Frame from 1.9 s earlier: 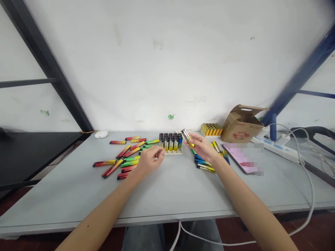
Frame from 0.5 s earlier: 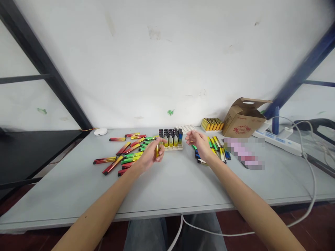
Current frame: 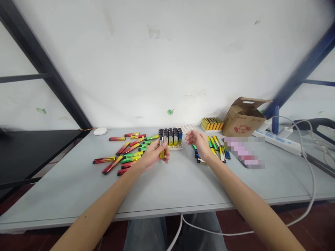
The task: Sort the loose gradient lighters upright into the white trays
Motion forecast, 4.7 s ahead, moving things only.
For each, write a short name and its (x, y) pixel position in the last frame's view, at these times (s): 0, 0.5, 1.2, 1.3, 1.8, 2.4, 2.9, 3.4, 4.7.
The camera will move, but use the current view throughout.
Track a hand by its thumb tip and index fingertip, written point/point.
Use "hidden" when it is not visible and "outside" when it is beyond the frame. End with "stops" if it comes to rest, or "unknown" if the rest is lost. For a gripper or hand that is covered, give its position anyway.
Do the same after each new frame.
silver-yellow gradient lighter: (162, 148) (159, 148) (160, 148) (160, 148) (161, 147) (168, 149) (171, 152) (184, 136) (184, 138)
left hand: (168, 143)/(167, 145) (160, 140)/(161, 147) (161, 141)/(162, 146) (161, 140)/(163, 146) (159, 139)/(165, 145) (172, 147)/(175, 150) (175, 153)/(178, 155) (170, 145)/(172, 150) (161, 149)/(160, 151)
right hand: (192, 129)/(188, 136) (193, 129)/(187, 136) (194, 128)/(187, 136) (194, 128)/(187, 136) (195, 128)/(188, 136) (195, 129)/(181, 135) (174, 147)/(172, 142) (188, 132)/(190, 129) (180, 150)/(182, 141)

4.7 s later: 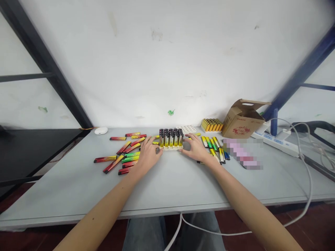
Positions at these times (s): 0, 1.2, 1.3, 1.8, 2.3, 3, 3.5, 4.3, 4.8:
green-yellow gradient lighter: (194, 146) (194, 146) (194, 146) (191, 141) (193, 135) (190, 136) (176, 147) (165, 146) (163, 143)
left hand: (161, 149)/(161, 151) (165, 153)/(165, 148) (164, 151)/(163, 147) (162, 149)/(162, 146) (162, 148)/(161, 143) (171, 154)/(173, 150) (174, 154)/(172, 157) (164, 146)/(165, 149) (166, 142)/(165, 147)
right hand: (180, 150)/(182, 142) (186, 145)/(186, 138) (191, 142)/(191, 132) (191, 144)/(191, 140) (192, 137)/(192, 132) (190, 132)/(189, 129) (175, 149)/(175, 143) (222, 117)/(214, 123) (216, 118)/(208, 125)

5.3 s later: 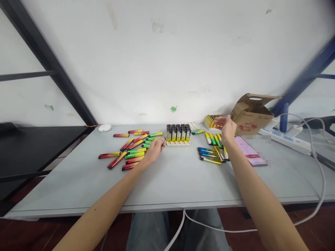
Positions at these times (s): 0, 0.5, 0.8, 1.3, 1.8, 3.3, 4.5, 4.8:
green-yellow gradient lighter: (163, 143) (170, 147) (163, 139) (157, 140) (157, 142) (157, 142) hidden hidden
silver-yellow gradient lighter: (213, 139) (213, 139) (210, 136) (205, 131) (200, 125) (195, 142) stops
silver-yellow gradient lighter: hidden hidden hidden hidden hidden (191, 131) (180, 135) (180, 135)
left hand: (163, 139)/(163, 147) (175, 150)/(173, 147) (165, 142)/(165, 138) (159, 143)/(159, 140) (159, 143)/(160, 140) (161, 143)/(160, 141) (172, 137)/(174, 129) (172, 134)/(174, 130)
right hand: (228, 113)/(215, 120) (214, 130)/(211, 130) (207, 136)/(206, 132) (205, 135)/(204, 130) (207, 120)/(208, 117) (193, 129)/(192, 124) (181, 137)/(178, 129) (180, 133)/(178, 129)

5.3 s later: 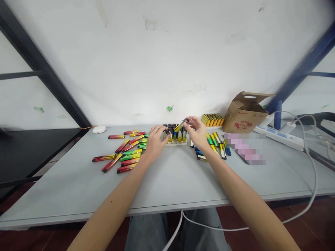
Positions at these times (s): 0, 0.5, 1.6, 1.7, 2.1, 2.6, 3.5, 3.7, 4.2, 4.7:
silver-yellow gradient lighter: (192, 143) (192, 143) (192, 143) (192, 143) (192, 143) (192, 143) (192, 143) (192, 141) (191, 143) (177, 137)
silver-yellow gradient lighter: (181, 125) (177, 135) stops
green-yellow gradient lighter: (209, 139) (209, 139) (207, 134) (207, 134) (205, 132) (198, 123) (195, 132) hidden hidden hidden
left hand: (168, 134)/(169, 130) (167, 139)/(164, 129) (169, 145)/(162, 132) (169, 145)/(162, 132) (168, 142)/(163, 131) (167, 136)/(168, 128) (168, 139)/(171, 134) (164, 136)/(165, 129) (164, 135)/(164, 131) (173, 139)/(175, 133)
right hand: (185, 124)/(186, 119) (178, 133)/(176, 129) (207, 135)/(205, 131) (206, 135)/(204, 131) (203, 136)/(203, 130) (205, 118)/(202, 119) (200, 134)/(197, 131) (199, 142)/(189, 141) (196, 145)/(190, 144) (181, 144)/(180, 140)

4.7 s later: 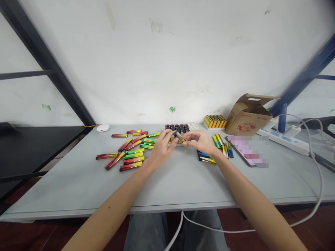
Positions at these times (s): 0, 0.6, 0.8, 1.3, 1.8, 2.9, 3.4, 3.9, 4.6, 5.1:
silver-yellow gradient lighter: (180, 137) (163, 135) (162, 136) (163, 137) (165, 138) (167, 137) (159, 131) (162, 133) (163, 135) (163, 136)
left hand: (176, 139)/(178, 134) (163, 126)/(166, 129) (158, 125)/(167, 134) (163, 131)/(166, 136) (164, 131)/(167, 137) (171, 131)/(174, 134) (163, 127)/(164, 125) (164, 127)/(164, 130) (170, 139)/(169, 134) (169, 139)/(167, 131)
right hand: (183, 144)/(182, 140) (203, 122)/(196, 128) (201, 122)/(194, 129) (200, 123)/(192, 130) (200, 123)/(192, 130) (201, 123)/(193, 129) (200, 125)/(192, 130) (198, 126)/(191, 132) stops

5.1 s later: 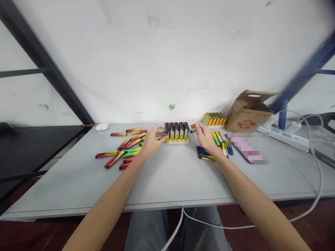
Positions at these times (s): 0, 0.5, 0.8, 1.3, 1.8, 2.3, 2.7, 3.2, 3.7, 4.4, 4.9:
silver-yellow gradient lighter: hidden hidden hidden hidden hidden hidden hidden (219, 137) (216, 135) (202, 134) (202, 123)
left hand: (168, 137)/(166, 129) (167, 136)/(170, 132) (168, 137)/(171, 129) (166, 136)/(166, 126) (167, 137)/(170, 132) (167, 137)/(171, 132) (167, 138)/(169, 128) (166, 139)/(162, 128) (166, 140)/(162, 129) (164, 134)/(162, 135) (159, 131)/(161, 133)
right hand: (196, 124)/(190, 127) (195, 124)/(190, 127) (199, 122)/(193, 126) (207, 123)/(203, 124) (201, 126)/(198, 126) (212, 127)/(207, 126) (208, 134)/(205, 131) (223, 126)/(219, 124) (216, 130)/(213, 129) (202, 135)/(204, 134) (200, 124)/(202, 121)

